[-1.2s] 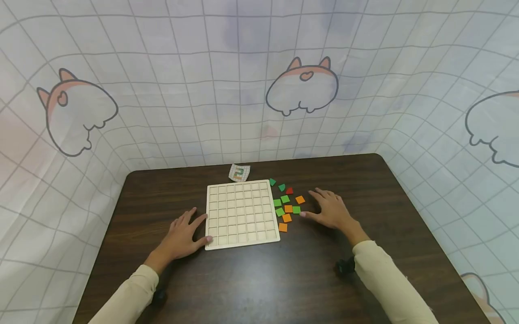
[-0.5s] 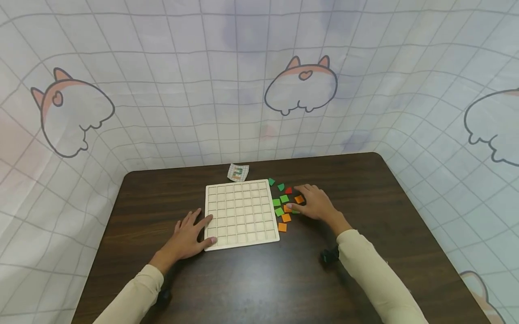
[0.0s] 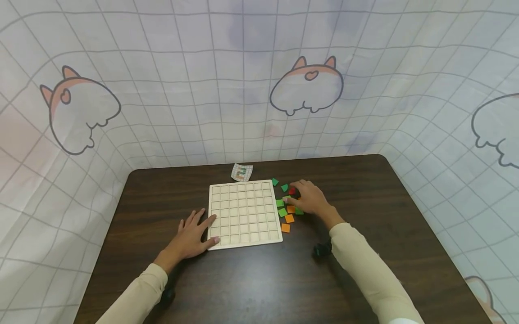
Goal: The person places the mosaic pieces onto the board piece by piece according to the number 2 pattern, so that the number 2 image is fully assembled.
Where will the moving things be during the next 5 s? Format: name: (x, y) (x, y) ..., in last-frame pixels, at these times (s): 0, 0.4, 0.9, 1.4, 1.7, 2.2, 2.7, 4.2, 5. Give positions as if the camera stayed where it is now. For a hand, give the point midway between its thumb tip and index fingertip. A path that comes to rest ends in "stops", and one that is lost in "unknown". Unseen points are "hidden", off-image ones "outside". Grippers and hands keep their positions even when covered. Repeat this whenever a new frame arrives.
dark green quarter-circle tile: (285, 187) (285, 187) (285, 187) (285, 187) (285, 187) (283, 188) (282, 188) (282, 190) (272, 191)
right hand: (286, 191) (283, 186) (282, 185) (282, 185) (282, 185) (280, 185) (279, 185) (278, 189) (271, 190)

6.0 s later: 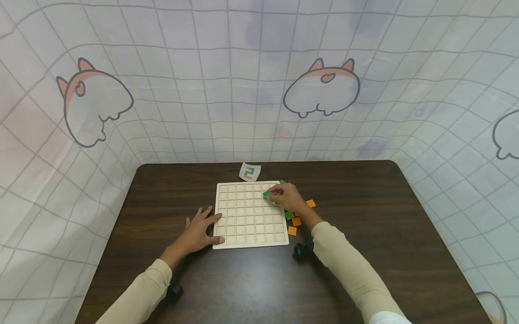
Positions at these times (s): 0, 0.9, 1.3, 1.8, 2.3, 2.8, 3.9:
right hand: (267, 194) (259, 192) (258, 193) (256, 193) (256, 193) (259, 193) (302, 208)

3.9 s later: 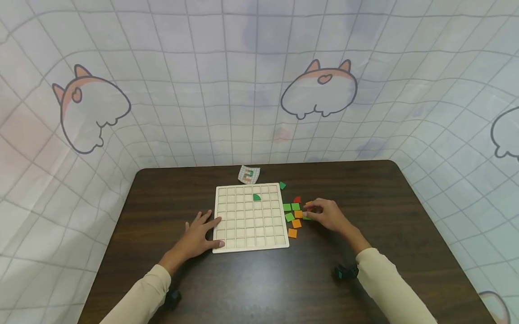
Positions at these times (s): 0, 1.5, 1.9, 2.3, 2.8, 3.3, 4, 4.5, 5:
light green square tile: (306, 216) (306, 217) (305, 218) (305, 218) (305, 216) (301, 213) (283, 208) (268, 203) (259, 198)
right hand: (301, 210) (303, 215) (302, 217) (302, 217) (302, 216) (299, 212) (281, 207) (269, 201) (260, 197)

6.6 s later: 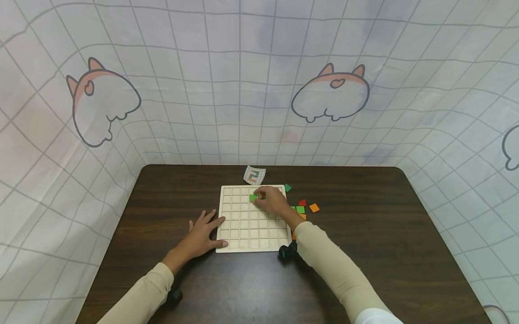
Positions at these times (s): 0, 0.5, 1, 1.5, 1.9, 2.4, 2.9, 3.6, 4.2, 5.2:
right hand: (253, 196) (252, 197) (262, 195) (287, 197) (305, 202) (311, 206) (312, 205) (311, 207) (312, 204) (308, 203)

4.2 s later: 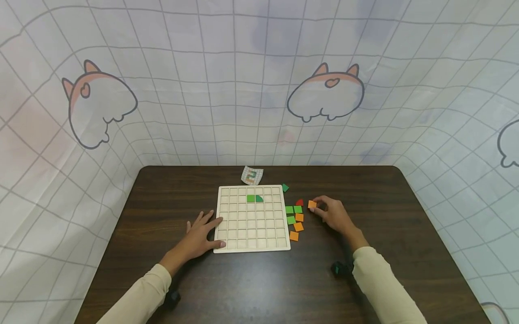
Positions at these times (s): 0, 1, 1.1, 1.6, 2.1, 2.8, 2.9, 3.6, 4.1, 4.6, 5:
orange square tile: (312, 204) (308, 204) (306, 204) (296, 205) (287, 203) (267, 198) (264, 198) (251, 198) (247, 197) (244, 198) (242, 197)
right hand: (309, 204) (305, 203) (304, 203) (294, 204) (285, 202) (266, 198) (263, 197) (252, 197) (246, 197) (244, 196) (242, 196)

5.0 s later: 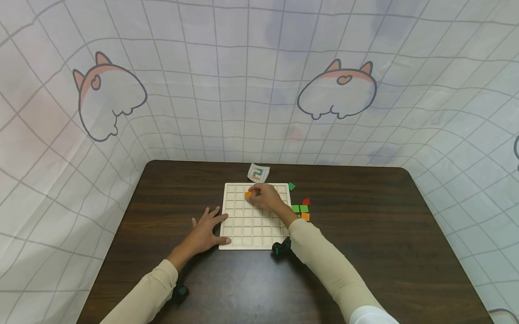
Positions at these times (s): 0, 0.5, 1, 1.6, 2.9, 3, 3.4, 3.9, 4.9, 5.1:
right hand: (247, 194) (247, 194) (247, 192) (254, 191) (303, 207) stops

